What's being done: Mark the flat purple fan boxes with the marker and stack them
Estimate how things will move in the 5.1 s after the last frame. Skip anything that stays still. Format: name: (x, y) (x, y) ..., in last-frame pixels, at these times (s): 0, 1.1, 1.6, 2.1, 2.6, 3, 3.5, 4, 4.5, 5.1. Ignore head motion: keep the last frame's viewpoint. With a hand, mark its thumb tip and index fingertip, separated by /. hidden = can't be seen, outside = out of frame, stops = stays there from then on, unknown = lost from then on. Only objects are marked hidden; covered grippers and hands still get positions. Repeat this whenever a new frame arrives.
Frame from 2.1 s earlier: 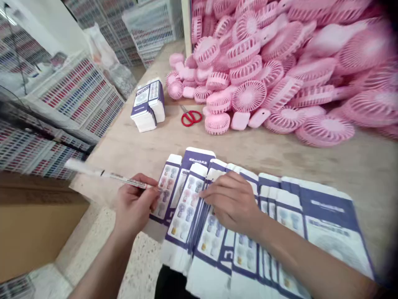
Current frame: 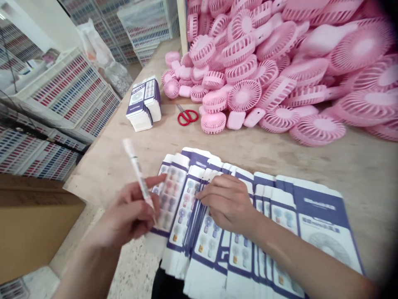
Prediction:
white marker pen: (140, 179) (137, 180) (113, 189) (135, 172) (112, 191) (107, 196) (154, 186) (120, 194) (135, 173) (117, 194)
flat purple fan box: hidden hidden hidden hidden (176, 191) (176, 191) (181, 200) (193, 202) stops
left hand: (160, 211)/(170, 180) (157, 207)/(167, 177) (157, 189)/(157, 190) (151, 197)/(157, 177) (156, 188)/(155, 187) (155, 189)/(154, 188) (162, 216)/(175, 187) (159, 191)/(158, 191) (152, 203)/(163, 175) (159, 190)/(158, 192)
right hand: (214, 198)/(206, 208) (215, 198)/(207, 208) (215, 197)/(208, 209) (214, 196)/(208, 208) (215, 198)/(208, 210) (216, 198)/(209, 210) (216, 198)/(209, 210) (216, 197)/(210, 211) (221, 199)/(212, 210) (228, 200)/(220, 211)

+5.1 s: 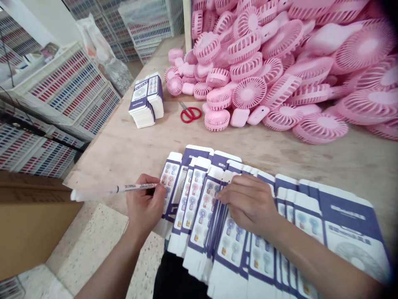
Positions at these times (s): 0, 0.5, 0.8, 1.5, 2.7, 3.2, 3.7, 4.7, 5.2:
white marker pen: (119, 189) (142, 170) (158, 180) (126, 168) (135, 167) (143, 171) (120, 177) (148, 180) (120, 189)
left hand: (161, 185)/(161, 187) (159, 194)/(165, 173) (173, 208)/(180, 190) (158, 184)/(159, 173) (162, 185)/(162, 174) (162, 197)/(165, 172) (167, 191)/(166, 186) (166, 208)/(173, 179) (162, 186)/(161, 187)

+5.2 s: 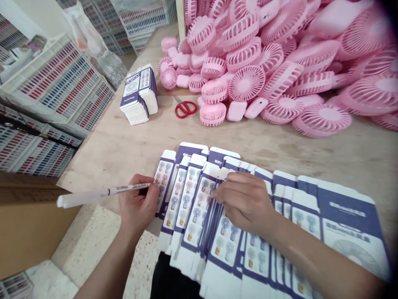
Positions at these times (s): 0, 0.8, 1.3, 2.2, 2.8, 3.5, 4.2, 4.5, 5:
white marker pen: (110, 192) (110, 175) (101, 188) (113, 191) (143, 182) (98, 188) (107, 184) (116, 189) (141, 181)
flat purple fan box: hidden hidden hidden (169, 184) (176, 197) (176, 197) (176, 197) (176, 197) hidden
left hand: (155, 186)/(154, 187) (158, 192)/(158, 187) (151, 182)/(149, 181) (156, 187)/(156, 187) (157, 215)/(169, 185) (149, 182)/(147, 181) (153, 183)/(152, 184) (157, 186)/(155, 186) (156, 209)/(166, 182)

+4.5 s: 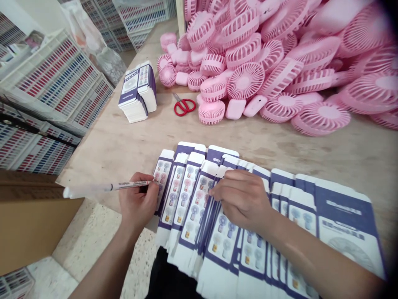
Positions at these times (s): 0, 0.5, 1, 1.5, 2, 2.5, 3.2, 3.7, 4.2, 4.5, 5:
white marker pen: (113, 187) (138, 179) (114, 184) (124, 171) (113, 184) (129, 168) (116, 184) (131, 172) (109, 174) (116, 188) (128, 171)
left hand: (154, 184)/(153, 184) (152, 207)/(163, 180) (155, 183)/(154, 183) (148, 196)/(157, 174) (154, 183)/(153, 184) (148, 190)/(154, 171) (155, 184)/(155, 184) (147, 193)/(153, 173) (152, 187)/(152, 182) (156, 186)/(155, 185) (150, 197)/(156, 174)

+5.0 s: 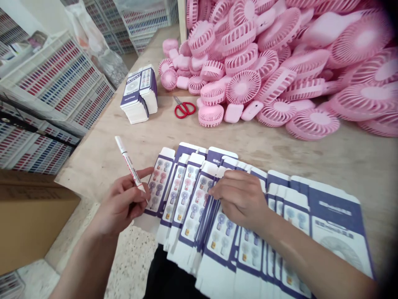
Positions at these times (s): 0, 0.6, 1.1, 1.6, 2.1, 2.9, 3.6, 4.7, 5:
white marker pen: (132, 169) (120, 191) (131, 176) (120, 178) (120, 214) (125, 207) (139, 185) (135, 174) (156, 188)
left hand: (152, 194)/(158, 173) (157, 186)/(157, 188) (146, 200)/(156, 176) (154, 188)/(150, 187) (155, 190)/(154, 189) (156, 188)/(156, 189) (153, 212)/(167, 190) (152, 193)/(159, 175) (165, 215)/(178, 197)
right hand: (225, 190)/(217, 202) (226, 190)/(216, 201) (224, 190)/(214, 200) (193, 181)/(201, 194) (175, 184)/(178, 194) (182, 181)/(183, 187) (182, 182)/(182, 186) (171, 187)/(179, 190) (173, 185)/(175, 187)

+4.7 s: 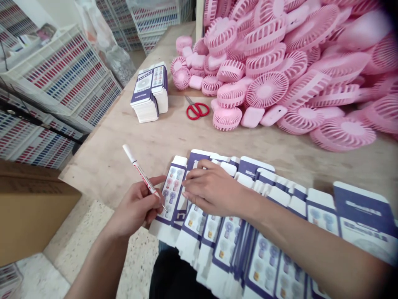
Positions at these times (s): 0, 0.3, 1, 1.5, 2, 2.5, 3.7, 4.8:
white marker pen: (144, 177) (168, 195) (117, 184) (127, 180) (115, 186) (126, 177) (135, 176) (173, 197)
left hand: (162, 200)/(168, 179) (178, 226)/(191, 206) (163, 191)/(162, 183) (169, 195)/(168, 190) (161, 189)/(161, 182) (167, 196)/(168, 189) (170, 198)/(171, 189) (178, 228)/(190, 208)
right hand: (183, 193)/(190, 197) (187, 192)/(187, 194) (185, 192)/(194, 198) (185, 192)/(194, 197) (185, 190)/(195, 197) (185, 191)/(194, 196) (186, 188)/(196, 195) (187, 188)/(198, 196)

